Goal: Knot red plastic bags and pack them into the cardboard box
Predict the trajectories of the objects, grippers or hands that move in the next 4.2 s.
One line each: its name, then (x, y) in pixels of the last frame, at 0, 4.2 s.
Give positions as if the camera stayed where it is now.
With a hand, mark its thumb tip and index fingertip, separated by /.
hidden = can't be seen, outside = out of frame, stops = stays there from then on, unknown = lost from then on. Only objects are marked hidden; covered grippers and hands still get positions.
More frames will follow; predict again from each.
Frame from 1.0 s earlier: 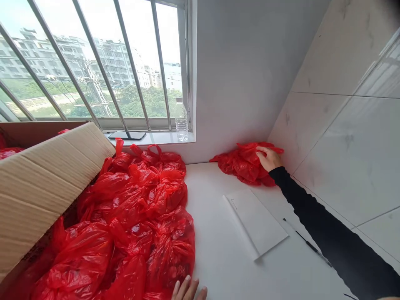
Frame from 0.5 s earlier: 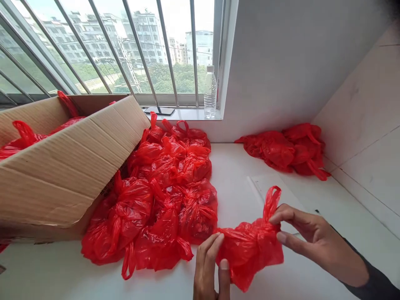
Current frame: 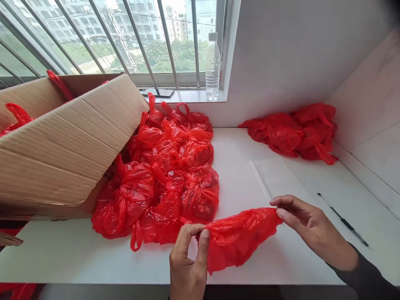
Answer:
red plastic bag with contents: (239, 238) (239, 258)
left hand: (210, 236)/(211, 232) (219, 233)/(216, 233)
right hand: (277, 213)/(270, 207) (254, 253)/(247, 251)

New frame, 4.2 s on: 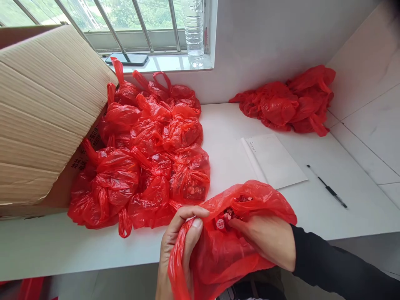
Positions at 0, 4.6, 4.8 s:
red plastic bag with contents: (228, 238) (240, 240) (240, 241)
left hand: (204, 219)/(202, 219) (252, 229)/(252, 203) (240, 236)/(238, 202)

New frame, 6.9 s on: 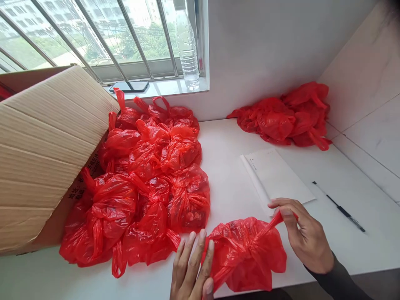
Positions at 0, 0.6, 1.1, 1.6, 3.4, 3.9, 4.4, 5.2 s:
red plastic bag with contents: (245, 253) (201, 230) (152, 209) (149, 202) (138, 211) stops
red plastic bag with contents: (275, 120) (275, 120) (275, 120) (275, 120) (275, 120) (275, 115) (250, 164) (231, 276)
left hand: (208, 282)/(215, 248) (158, 267)/(163, 244) (152, 220)/(150, 197) (162, 213)/(156, 194) (203, 225)/(208, 211) (200, 219)/(201, 208) unknown
right hand: (286, 214)/(278, 225) (288, 224)/(279, 214) unknown

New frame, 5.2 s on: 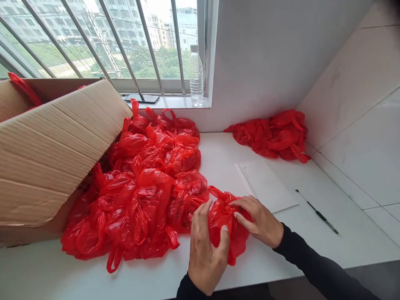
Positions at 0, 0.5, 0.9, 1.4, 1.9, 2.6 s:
red plastic bag with contents: (226, 223) (236, 217) (238, 220) (233, 223) (235, 225) (238, 232)
left hand: (221, 226)/(213, 203) (219, 222)/(217, 207) (207, 225)/(209, 211) (210, 231)/(214, 218) (210, 240)/(215, 233) (211, 232)/(216, 251)
right hand: (237, 213)/(230, 207) (256, 210)/(256, 204) (269, 197)/(267, 195) (251, 227)/(243, 223) (245, 238)/(244, 238) (245, 220)/(243, 218)

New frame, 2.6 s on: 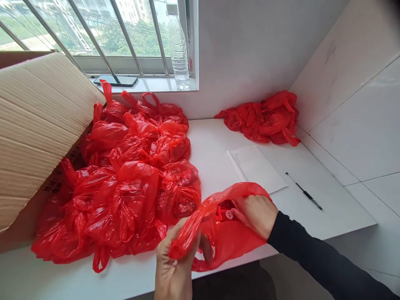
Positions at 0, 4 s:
red plastic bag with contents: (226, 227) (236, 252)
left hand: (198, 228)/(205, 246) (247, 256)/(241, 263)

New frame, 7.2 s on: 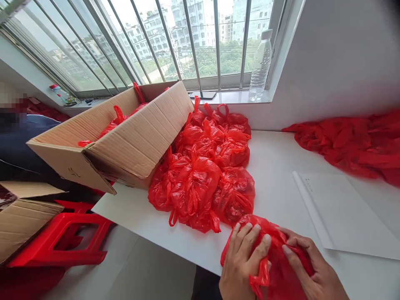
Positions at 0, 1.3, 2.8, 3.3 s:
red plastic bag with contents: (270, 258) (234, 188) (222, 178) (222, 178)
crumpled red plastic bag: hidden hidden (330, 124) (346, 117)
left hand: (267, 262)/(271, 238) (230, 203)/(242, 178) unknown
right hand: (286, 249)/(284, 238) (281, 236)/(278, 226) (335, 123)/(346, 116) (377, 95)/(381, 96)

